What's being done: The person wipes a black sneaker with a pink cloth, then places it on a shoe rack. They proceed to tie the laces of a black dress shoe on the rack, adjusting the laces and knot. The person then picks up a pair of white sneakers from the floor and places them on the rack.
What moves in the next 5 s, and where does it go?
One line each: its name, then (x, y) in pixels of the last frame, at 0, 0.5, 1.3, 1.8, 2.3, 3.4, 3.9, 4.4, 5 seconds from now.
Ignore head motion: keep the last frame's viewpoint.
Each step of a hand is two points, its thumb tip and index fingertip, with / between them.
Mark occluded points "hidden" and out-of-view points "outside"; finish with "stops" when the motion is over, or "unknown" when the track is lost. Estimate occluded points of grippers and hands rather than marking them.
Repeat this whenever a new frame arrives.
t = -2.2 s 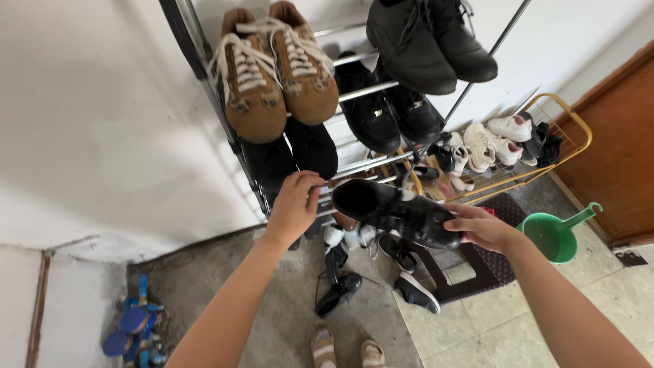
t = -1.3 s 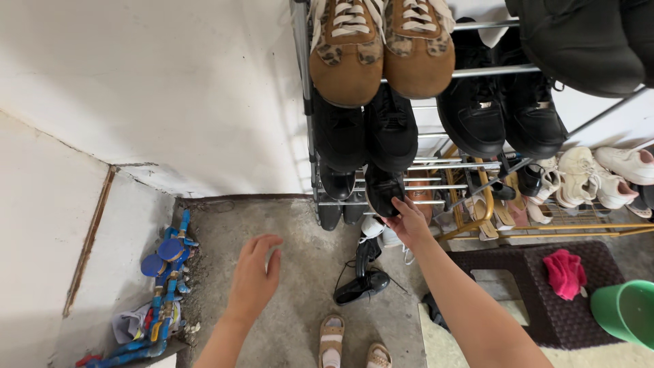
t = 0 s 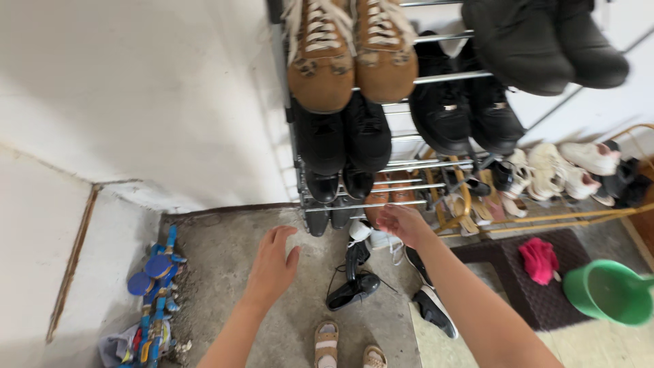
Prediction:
white sneaker: (359, 230) (359, 230) (359, 230) (359, 230) (359, 230) (359, 230) (369, 227) (359, 238) (336, 237)
white sneaker: (384, 239) (384, 239) (384, 239) (384, 239) (384, 239) (384, 239) (384, 239) (396, 232) (402, 232)
left hand: (296, 249)/(293, 229) (354, 246)/(355, 228) (384, 261)/(382, 244) (384, 298)/(380, 280) (367, 300)/(362, 285) (364, 241)/(369, 228) (363, 235)/(362, 233) (352, 254)/(348, 250) (338, 263)/(333, 260)
right hand: (388, 206)/(385, 208) (504, 256)/(494, 252) (536, 296)/(527, 289) (511, 301)/(502, 296) (475, 291)/(468, 289) (399, 253)/(398, 251) (393, 253)/(393, 251) (381, 245)/(380, 230) (372, 246)/(385, 236)

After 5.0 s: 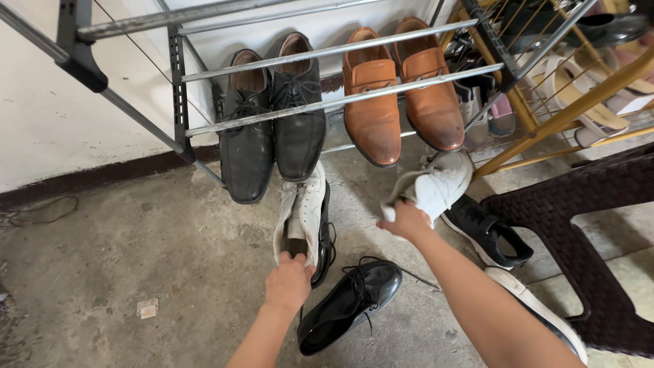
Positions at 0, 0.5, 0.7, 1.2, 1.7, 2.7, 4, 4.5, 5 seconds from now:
white sneaker: (301, 215) (322, 227) (352, 245) (323, 227) (396, 259) (395, 215) stops
white sneaker: (431, 190) (449, 215) (451, 237) (456, 245) (457, 250) (447, 218) stops
black lace-up dress shoe: (350, 305) (350, 305) (350, 305) (350, 305) (350, 305) (350, 305) (361, 290) (359, 289) (305, 289)
left hand: (312, 268)/(303, 261) (324, 274)/(313, 267) (335, 284)/(326, 273) (313, 252)/(309, 238) (367, 264)/(348, 239) (334, 266)/(330, 244) (315, 300)/(314, 299) (311, 279)/(311, 281) (269, 246)/(263, 244)
right hand: (379, 226)/(398, 205) (433, 245)/(445, 227) (455, 266)/(461, 249) (463, 276)/(465, 257) (462, 269)/(463, 247) (424, 258)/(419, 242) (357, 253)/(349, 233) (362, 249)/(356, 224) (353, 247)/(350, 223)

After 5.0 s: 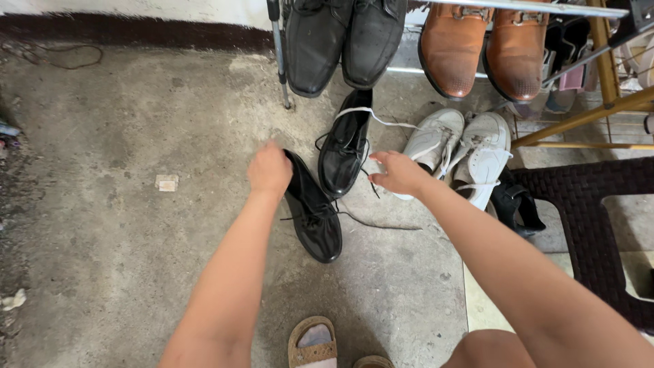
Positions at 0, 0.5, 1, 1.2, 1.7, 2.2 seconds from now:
black lace-up dress shoe: (311, 208) (312, 209) (334, 183) (365, 191) (410, 201) (391, 195)
black lace-up dress shoe: (345, 144) (345, 144) (345, 144) (345, 144) (346, 146) (338, 163)
left hand: (287, 156)/(280, 154) (309, 186)/(299, 186) (342, 161)/(336, 166) (372, 165)/(368, 167) (359, 150)/(356, 122) (334, 157)/(327, 151)
right hand: (371, 179)/(372, 156) (352, 191)/(352, 171) (323, 188)/(346, 147) (374, 189)/(378, 150) (435, 195)/(439, 177) (411, 185)/(414, 168)

